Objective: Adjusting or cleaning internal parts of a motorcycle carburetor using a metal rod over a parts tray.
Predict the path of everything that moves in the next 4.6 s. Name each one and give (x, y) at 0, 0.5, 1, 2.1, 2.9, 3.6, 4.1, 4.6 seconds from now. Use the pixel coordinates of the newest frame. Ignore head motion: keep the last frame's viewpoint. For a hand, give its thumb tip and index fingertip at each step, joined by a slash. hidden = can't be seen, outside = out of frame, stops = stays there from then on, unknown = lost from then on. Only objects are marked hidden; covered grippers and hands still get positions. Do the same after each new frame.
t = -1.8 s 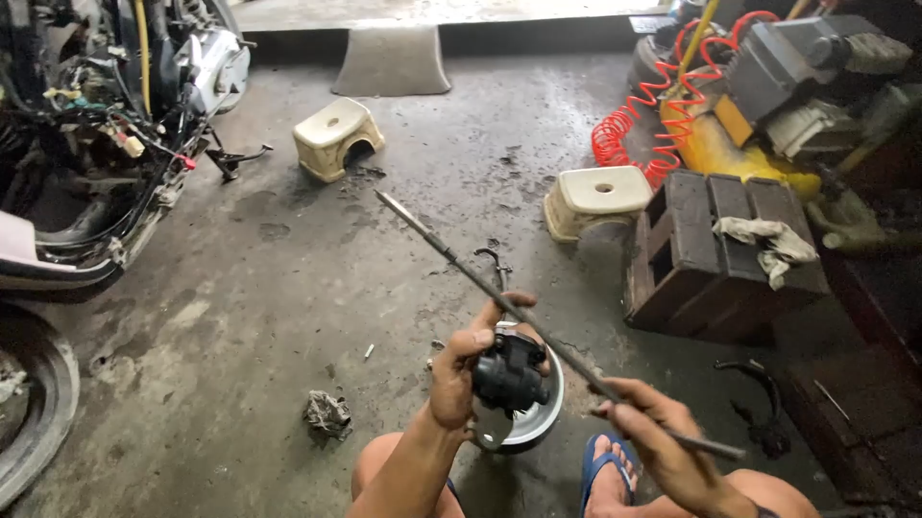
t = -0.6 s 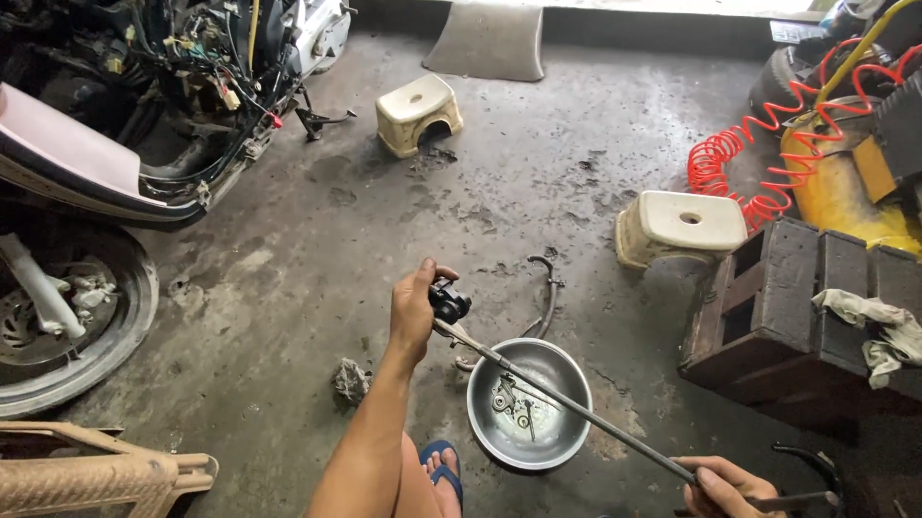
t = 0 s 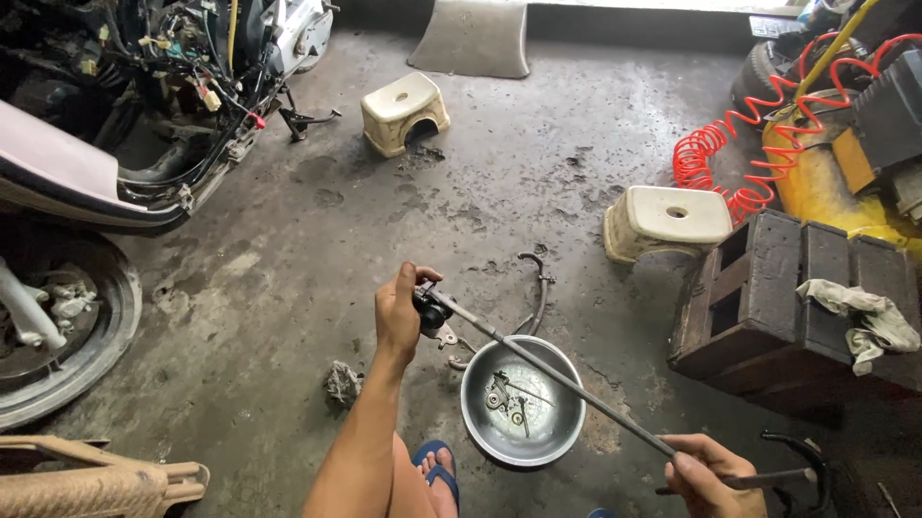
black carburetor part with metal bracket: (431, 309) (422, 309) (425, 308) (439, 325) (429, 323) (450, 332) (471, 345) (471, 342)
long metal T-handle rod: (579, 391) (568, 392) (571, 395) (541, 432) (560, 432) (566, 412) (571, 433) (575, 429)
left hand: (409, 263)/(439, 281) (400, 263)/(428, 279) (407, 263)/(429, 281) (439, 289)/(444, 314) (425, 285)/(441, 302) (446, 298)/(443, 323) (472, 310)/(475, 323) (461, 303)/(480, 319)
right hand: (676, 452)/(662, 438) (664, 451)/(649, 439) (666, 454)/(652, 442) outside/(576, 489) outside/(626, 475) (678, 511)/(609, 479) (632, 514)/(600, 502) (593, 439)/(568, 451)

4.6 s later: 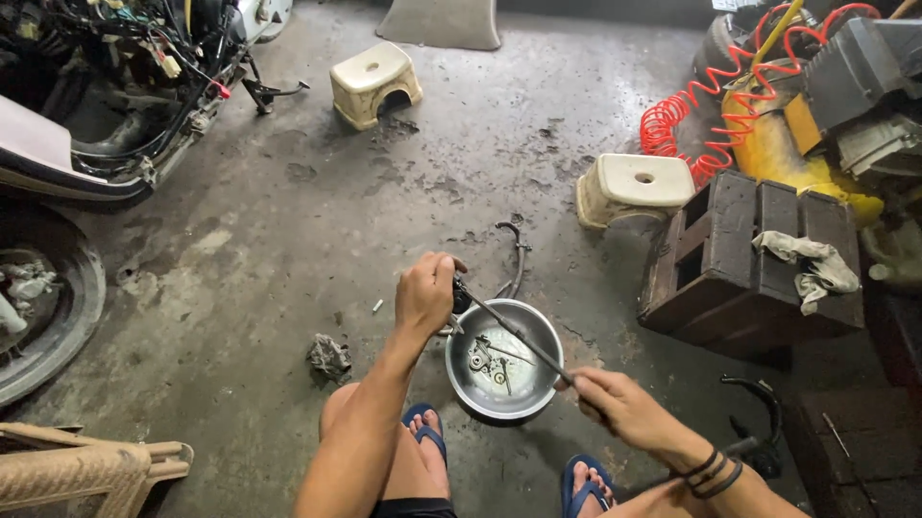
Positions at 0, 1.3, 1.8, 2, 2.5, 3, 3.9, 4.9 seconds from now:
black carburetor part with metal bracket: (458, 296) (494, 290) (509, 295) (503, 299) (517, 305) (529, 318) (474, 275) (472, 267)
long metal T-handle rod: (559, 371) (605, 305) (610, 320) (612, 327) (598, 312) (568, 316) (555, 319) (621, 312)
left hand: (447, 258)/(466, 275) (479, 255)/(485, 269) (498, 260)/(501, 271) (492, 260)/(498, 273) (504, 268)/(517, 280) (523, 279)/(526, 294) (438, 244)/(463, 249) (449, 240)/(471, 242)
right hand: (576, 379)/(552, 392) (595, 312)/(605, 307) (592, 313)/(607, 332) (585, 319)/(593, 333) (562, 311)/(565, 307) (529, 310)/(531, 302) (528, 318)/(533, 304) (608, 274)/(588, 271)

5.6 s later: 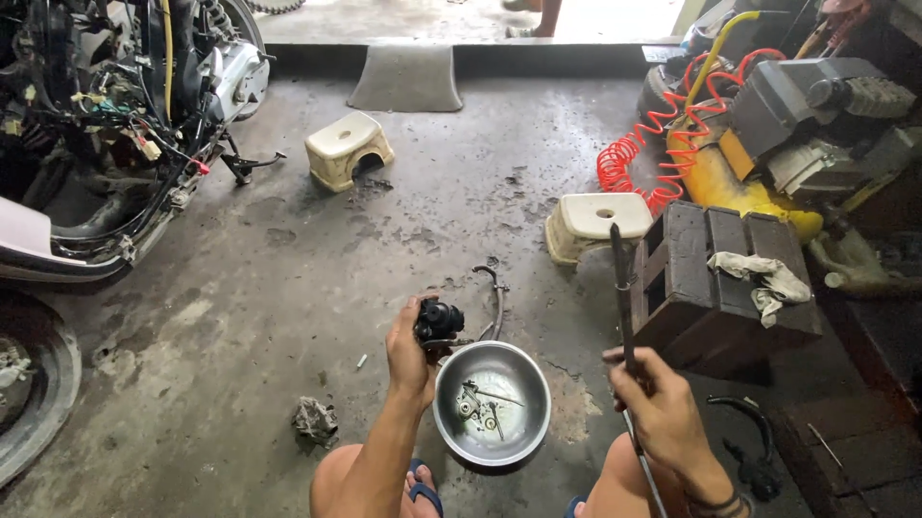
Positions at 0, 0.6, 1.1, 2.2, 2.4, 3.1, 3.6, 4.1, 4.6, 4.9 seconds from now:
black carburetor part with metal bracket: (439, 322) (397, 308) (407, 305) (401, 279) (401, 283) (423, 296) (433, 302) (437, 305) (429, 307) (418, 303)
long metal T-handle rod: (630, 367) (618, 358) (621, 338) (554, 332) (555, 317) (559, 391) (566, 392) (590, 385) (596, 365) (613, 368)
left hand: (413, 301)/(439, 300) (369, 291)/(392, 290) (384, 282)/(403, 288) (375, 263)/(387, 266) (377, 261)/(398, 266) (404, 266)/(427, 271) (420, 274)/(435, 272) (420, 277)/(438, 277) (395, 278)/(429, 278) (389, 284)/(418, 278)
right hand: (614, 371)/(605, 361) (618, 375)/(603, 357) (660, 412)/(614, 366) (561, 446)/(550, 371) (586, 427)/(559, 384) (695, 473)/(672, 473) (696, 459)/(658, 455) (781, 384)/(695, 404) (721, 387)/(708, 389) (754, 398)/(736, 397)

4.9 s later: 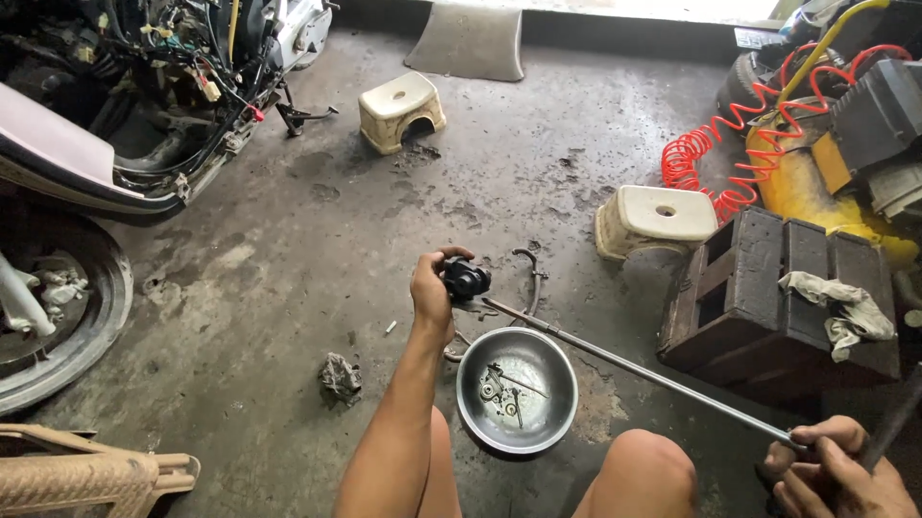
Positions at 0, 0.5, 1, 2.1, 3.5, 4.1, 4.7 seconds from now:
long metal T-handle rod: (657, 378) (646, 379) (646, 378) (645, 384) (634, 382) stops
left hand: (437, 257)/(468, 255) (436, 258)/(466, 254) (437, 261)/(464, 255) (437, 263)/(462, 258) (394, 245)/(456, 258) stops
right hand: (819, 439)/(796, 434) (825, 435)/(797, 437) (814, 436)/(788, 434) (813, 446)/(786, 438) (811, 447)/(783, 440) (801, 442)/(778, 438) (794, 442)/(769, 433)

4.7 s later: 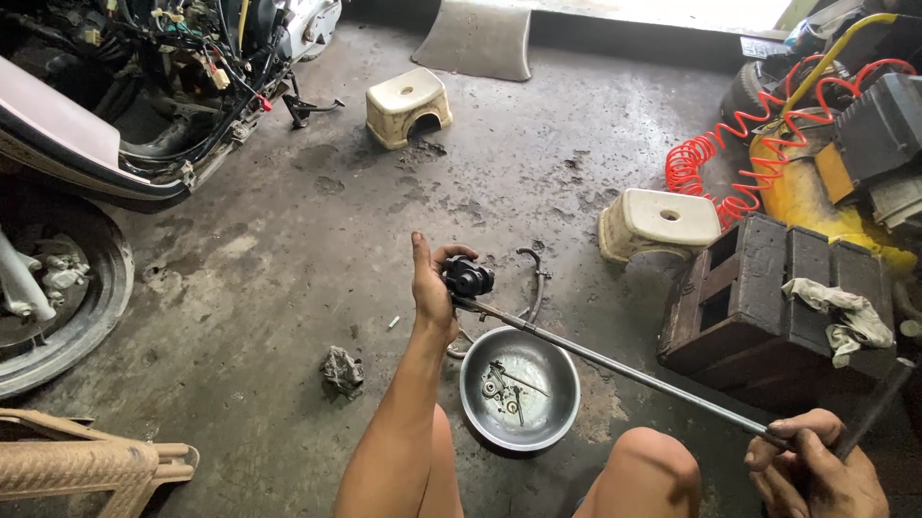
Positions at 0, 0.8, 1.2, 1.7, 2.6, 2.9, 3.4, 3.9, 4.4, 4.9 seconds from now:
black carburetor part with metal bracket: (465, 279) (479, 290) (470, 285) (463, 282) (459, 283) (456, 283) (460, 286) (472, 295) (473, 300) (474, 302)
long metal T-handle rod: (644, 380) (640, 387) (617, 397) (607, 397) (621, 401) (622, 394) (625, 394) (634, 401) (648, 409) (655, 400)
left hand: (414, 236)/(471, 253) (464, 241)/(491, 271) (438, 237)/(478, 264) (427, 238)/(467, 259) (422, 237)/(464, 255) (438, 246)/(462, 256) (446, 256)/(465, 260) (463, 254)/(481, 278) (465, 265)/(476, 284) (465, 267)/(476, 286)
right hand: (802, 443)/(777, 433) (781, 438)/(773, 432) (729, 477)/(700, 432) (729, 459)/(695, 455) (755, 457)/(726, 456) (756, 457)/(728, 454) (753, 451)/(723, 451) (754, 461)/(730, 448) (765, 473)/(753, 438) (770, 436)/(763, 447)

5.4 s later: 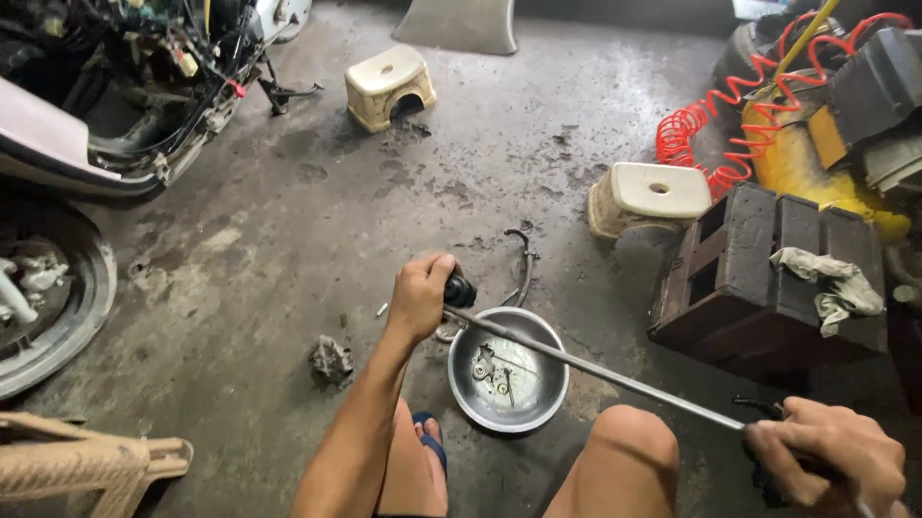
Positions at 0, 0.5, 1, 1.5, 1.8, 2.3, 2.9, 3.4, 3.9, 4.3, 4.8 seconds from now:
black carburetor part with metal bracket: (457, 292) (452, 276) (426, 261) (406, 266) (405, 258) (399, 263) (402, 270) stops
long metal T-handle rod: (627, 383) (607, 371) (557, 362) (561, 355) (560, 364) (554, 373) (557, 377) (545, 370) (545, 374) stops
left hand: (448, 258)/(452, 285) (441, 245)/(460, 237) (398, 231)/(431, 229) (389, 244)/(389, 244) (380, 233)/(381, 237) (381, 244)/(395, 236) (377, 245)/(397, 238) (373, 254)/(373, 239) (372, 255)/(369, 249) (374, 254)/(380, 249) (371, 246)/(378, 257)
right hand: (750, 421)/(764, 427) (724, 436)/(697, 421) (678, 436)/(652, 424) (679, 437)/(648, 422) (677, 446)/(641, 430) (673, 452)/(642, 443) (671, 453)/(648, 443) (657, 462)/(640, 444) (659, 467)/(647, 448) (650, 460)/(638, 447) (657, 464)/(648, 448)

